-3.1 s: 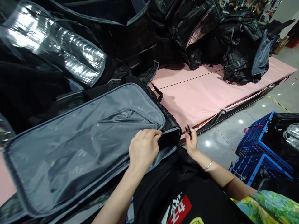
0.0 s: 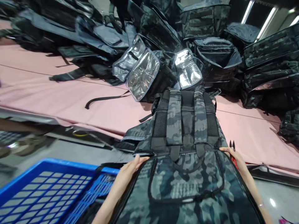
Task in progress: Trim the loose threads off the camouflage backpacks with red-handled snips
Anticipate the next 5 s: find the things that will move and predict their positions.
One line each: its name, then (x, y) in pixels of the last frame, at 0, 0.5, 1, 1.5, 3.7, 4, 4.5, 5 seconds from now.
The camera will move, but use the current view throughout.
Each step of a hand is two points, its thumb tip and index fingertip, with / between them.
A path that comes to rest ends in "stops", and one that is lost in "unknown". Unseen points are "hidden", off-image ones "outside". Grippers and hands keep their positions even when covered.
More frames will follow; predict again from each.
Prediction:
camouflage backpack: (185, 146) (186, 144) (185, 144) (185, 142) (180, 130) (188, 130) (187, 129) (176, 129)
red-handled snips: (233, 153) (228, 147) (230, 154) (234, 157) (221, 153) (230, 156) (227, 163) (214, 166)
left hand: (146, 158)/(149, 160) (152, 147)/(152, 147) (152, 156)/(155, 157) (152, 154)/(155, 155) (186, 183)/(191, 179) (194, 160)/(199, 150) (187, 148)/(199, 145) unknown
right hand: (226, 149)/(222, 150) (222, 144)/(222, 145) (225, 149)/(225, 143) (230, 152)/(229, 148) (216, 151)/(217, 150) (223, 149)/(223, 152) (223, 155)/(225, 162) (208, 163)/(211, 160)

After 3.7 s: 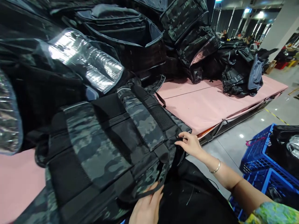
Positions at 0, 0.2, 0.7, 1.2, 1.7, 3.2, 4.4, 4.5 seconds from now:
camouflage backpack: (114, 149) (119, 146) (121, 144) (110, 152) (108, 156) (108, 159) (31, 222) (38, 217)
red-handled snips: (183, 138) (189, 137) (195, 141) (184, 154) (182, 150) (169, 131) (143, 193) (122, 223)
left hand: (160, 196)/(164, 187) (154, 170)/(152, 156) (134, 166)/(141, 154) unknown
right hand: (177, 140)/(179, 138) (179, 135)/(182, 137) (188, 137)/(193, 141) (176, 156)/(178, 151) (175, 153)/(176, 151) (163, 134)/(162, 131) (135, 195)/(110, 202) outside

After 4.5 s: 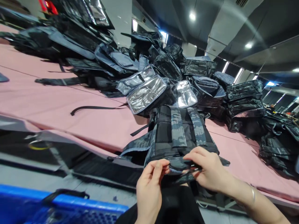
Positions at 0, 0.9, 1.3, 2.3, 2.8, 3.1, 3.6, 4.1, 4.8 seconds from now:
camouflage backpack: (180, 140) (182, 143) stops
red-handled snips: (196, 167) (181, 198) (179, 198) (170, 193) hidden hidden hidden hidden (184, 187)
left hand: (162, 162)/(165, 164) (169, 208)/(161, 198) (164, 200)/(161, 200) (162, 201)/(161, 201) (162, 201)/(162, 198) (162, 201)/(162, 198) (163, 203)/(165, 202) (166, 206)/(166, 209) (167, 199)/(166, 194)
right hand: (192, 168)/(184, 163) (174, 198)/(172, 204) (173, 199)/(170, 203) (177, 198)/(171, 192) (174, 197)/(173, 199) (174, 197)/(174, 199) (181, 196)/(181, 197) (178, 205)/(175, 204) (177, 195)/(179, 197)

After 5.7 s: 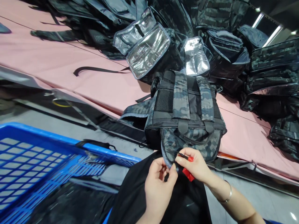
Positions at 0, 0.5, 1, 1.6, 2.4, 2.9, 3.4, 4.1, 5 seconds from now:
red-handled snips: (186, 158) (174, 169) (192, 170) (184, 165) (184, 165) (204, 159) (213, 158) (218, 156) (210, 145)
left hand: (175, 165)/(171, 162) (174, 168)/(169, 162) (177, 165)/(170, 163) (176, 166)/(172, 162) (178, 166)/(173, 161) (161, 167)/(162, 174) unknown
right hand: (175, 160)/(178, 162) (173, 162)/(166, 162) (184, 167)/(179, 171) (187, 171)/(185, 162) (186, 172)/(184, 164) (198, 163)/(198, 157) (208, 159)/(208, 156) (217, 154)/(213, 154) (203, 141)/(205, 147)

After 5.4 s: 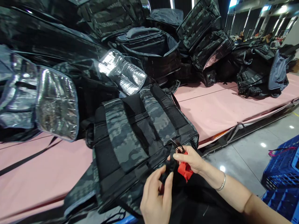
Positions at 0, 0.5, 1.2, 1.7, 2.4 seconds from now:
red-handled snips: (181, 150) (187, 160) (185, 160) (178, 170) (168, 168)
left hand: (171, 177)/(168, 168) (168, 170)/(169, 164) (171, 173)/(170, 166) (149, 187)/(149, 187) (147, 188)/(147, 180)
right hand: (171, 157)/(175, 163) (183, 164)/(182, 157) (183, 163)/(181, 160) (175, 176)/(172, 166) (165, 172)/(159, 169)

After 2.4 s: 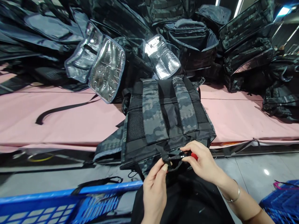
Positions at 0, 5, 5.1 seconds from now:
red-handled snips: (188, 154) (208, 147) (206, 147)
right hand: (184, 157)/(180, 153) (201, 146)/(192, 146) (199, 146)/(191, 146)

